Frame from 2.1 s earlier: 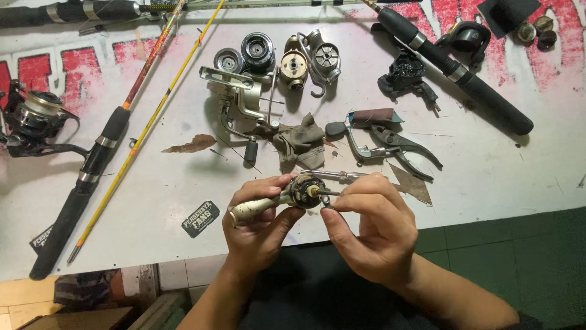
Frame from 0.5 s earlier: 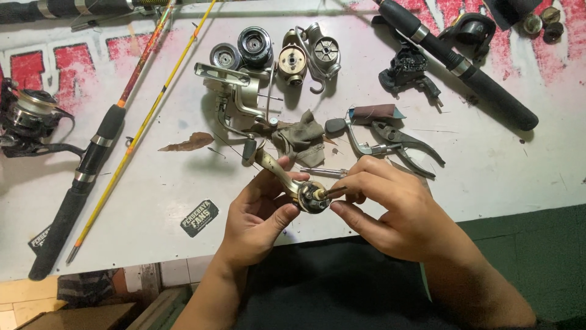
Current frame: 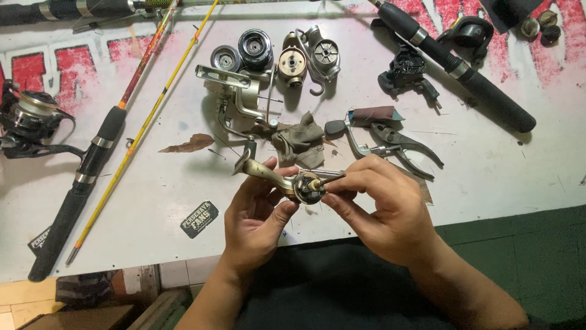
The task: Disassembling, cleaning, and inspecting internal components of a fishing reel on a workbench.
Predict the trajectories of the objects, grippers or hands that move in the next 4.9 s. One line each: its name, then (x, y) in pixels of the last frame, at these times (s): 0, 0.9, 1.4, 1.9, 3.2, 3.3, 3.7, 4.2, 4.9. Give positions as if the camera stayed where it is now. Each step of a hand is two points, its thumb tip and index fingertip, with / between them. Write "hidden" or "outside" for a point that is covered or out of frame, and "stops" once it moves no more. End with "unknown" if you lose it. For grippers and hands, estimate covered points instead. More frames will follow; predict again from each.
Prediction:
gold fishing reel body with shaft: (295, 185) (285, 191) (287, 193) (290, 188) (288, 183) (276, 180) (248, 180) (264, 184) (277, 191)
left hand: (297, 210)/(276, 160) (294, 210)/(267, 189) (297, 211)/(274, 184) (296, 209)/(277, 172) (292, 205)/(270, 157) (281, 201)/(258, 154) (250, 199)/(227, 155) (262, 205)/(246, 160) (280, 217)/(262, 180)
right hand: (326, 201)/(331, 190) (307, 218)/(323, 188) (308, 216)/(317, 192) (314, 213)/(321, 183) (355, 185)/(361, 154) (411, 154)/(422, 134) (368, 175)/(366, 166) (323, 190)/(310, 179) (319, 198)/(326, 189)

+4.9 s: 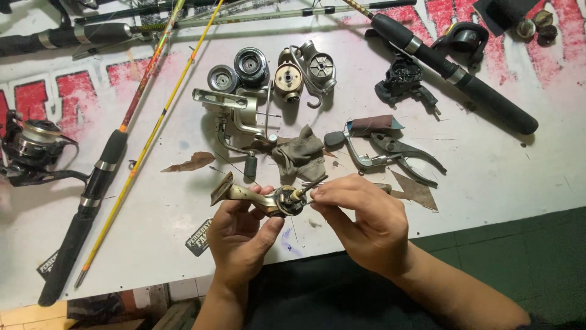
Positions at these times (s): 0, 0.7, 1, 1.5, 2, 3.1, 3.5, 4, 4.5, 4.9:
gold fishing reel body with shaft: (275, 201) (276, 203) (276, 205) (280, 205) (282, 203) (246, 188) (237, 184) (234, 182) (241, 187) (242, 187)
clear-handled screwdriver: (385, 188) (385, 188) (385, 188) (385, 188) (385, 188) (385, 188) (337, 186) stops
left hand: (278, 226)/(259, 191) (279, 229)/(256, 199) (280, 229)/(257, 199) (288, 224)/(268, 196) (292, 219)/(271, 195) (250, 207)/(241, 175) (230, 198)/(229, 161) (229, 201)/(222, 166) (236, 204)/(231, 168) (235, 203)/(232, 168)
right hand: (313, 207)/(318, 198) (314, 212)/(316, 201) (316, 211)/(316, 203) (318, 207)/(317, 201) (316, 200)/(316, 201) (358, 169)/(355, 161) (342, 197)/(347, 184) (354, 195)/(347, 178) stops

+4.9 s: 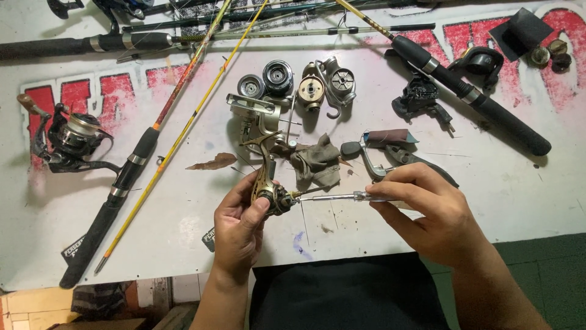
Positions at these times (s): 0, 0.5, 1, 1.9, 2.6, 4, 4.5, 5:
left hand: (263, 203)/(261, 171) (265, 201)/(263, 172) (270, 204)/(264, 173) (272, 206)/(265, 173) (275, 208)/(268, 175) stops
right hand: (376, 205)/(371, 188) (373, 207)/(369, 193) (374, 206)/(370, 190) (370, 208)/(385, 190) (370, 209)/(380, 194) (367, 203)/(367, 191) stops

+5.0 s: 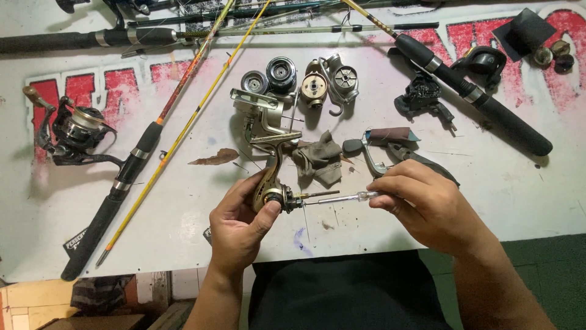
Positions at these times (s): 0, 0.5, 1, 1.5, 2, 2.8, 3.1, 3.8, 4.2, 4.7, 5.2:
clear-handled screwdriver: (362, 196) (363, 197) (363, 199) (363, 199) (366, 196) (370, 197) (372, 197) (373, 194) (373, 196) (377, 198) (376, 201)
right hand: (371, 203)/(371, 190) (369, 208)/(373, 191) (368, 210)/(377, 192) (367, 210)/(379, 194) (369, 206)/(379, 191) (368, 207)/(373, 196) (371, 206)/(380, 192) (370, 204)/(375, 191) (371, 203)/(381, 191) (369, 213)/(372, 189) (371, 213)/(372, 202)

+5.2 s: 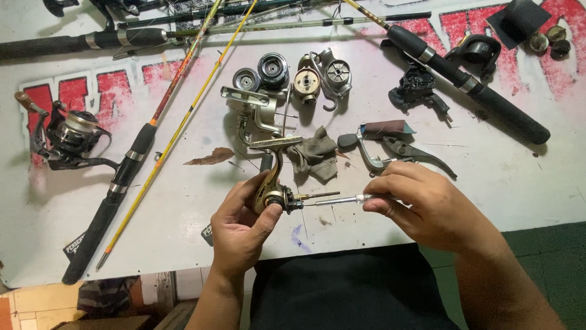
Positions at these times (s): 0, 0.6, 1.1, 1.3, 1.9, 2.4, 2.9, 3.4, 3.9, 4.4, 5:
gold fishing reel body with shaft: (274, 189) (273, 181) (271, 183) (268, 182) (265, 178) (267, 180) (263, 186) (266, 191) (289, 199) (294, 202) (288, 195)
clear-handled screwdriver: (358, 199) (354, 200) (346, 211) (345, 211) (346, 207) (369, 179) (357, 156) (352, 155) stops
gray cleaning rag: (313, 156) (313, 156) (313, 156) (313, 156) (313, 156) (313, 156) (313, 156) (296, 156) (320, 167) (326, 176) (310, 196)
left hand: (276, 210)/(268, 175) (283, 209)/(267, 165) (285, 209)/(269, 165) (286, 209)/(267, 162) (282, 205)/(262, 159) (269, 198)/(262, 164) (248, 197)/(260, 169) (246, 199)/(271, 172) (280, 216)/(286, 177) (281, 219)/(295, 179) (281, 215)/(290, 175)
right hand: (365, 208)/(366, 197) (355, 208)/(362, 195) (351, 221)/(351, 207) (352, 220)/(351, 208) (349, 217)/(349, 211) (368, 195)/(361, 179) (352, 175)/(358, 160) (315, 170)/(309, 155) (335, 201)/(330, 166) (337, 203)/(333, 172) (311, 224)/(308, 207)

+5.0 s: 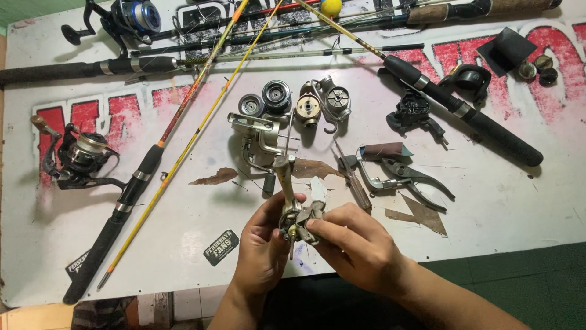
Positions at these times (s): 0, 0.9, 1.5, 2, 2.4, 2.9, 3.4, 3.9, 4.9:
gold fishing reel body with shaft: (290, 211) (282, 206) (289, 206) (295, 210) (283, 214) (287, 207) (296, 204) (302, 215) (301, 216)
gray cleaning rag: (312, 215) (319, 210) (325, 216) (325, 208) (327, 204) (325, 208) (321, 217) (325, 206) (335, 207)
left hand: (283, 231)/(292, 191) (298, 233)/(283, 196) (303, 229)/(286, 195) (308, 226)/(288, 202) (291, 237)/(284, 201) (286, 223)/(292, 194) (286, 236)/(292, 186) (310, 246)/(302, 194) (308, 251)/(302, 196)
right hand: (313, 239)/(310, 223) (322, 226)/(317, 194) (327, 224)/(323, 204) (320, 224)/(314, 210) (327, 213)/(325, 199) (332, 228)/(318, 207) (316, 238)/(316, 219) (328, 223)/(316, 211) (339, 225)/(328, 217)

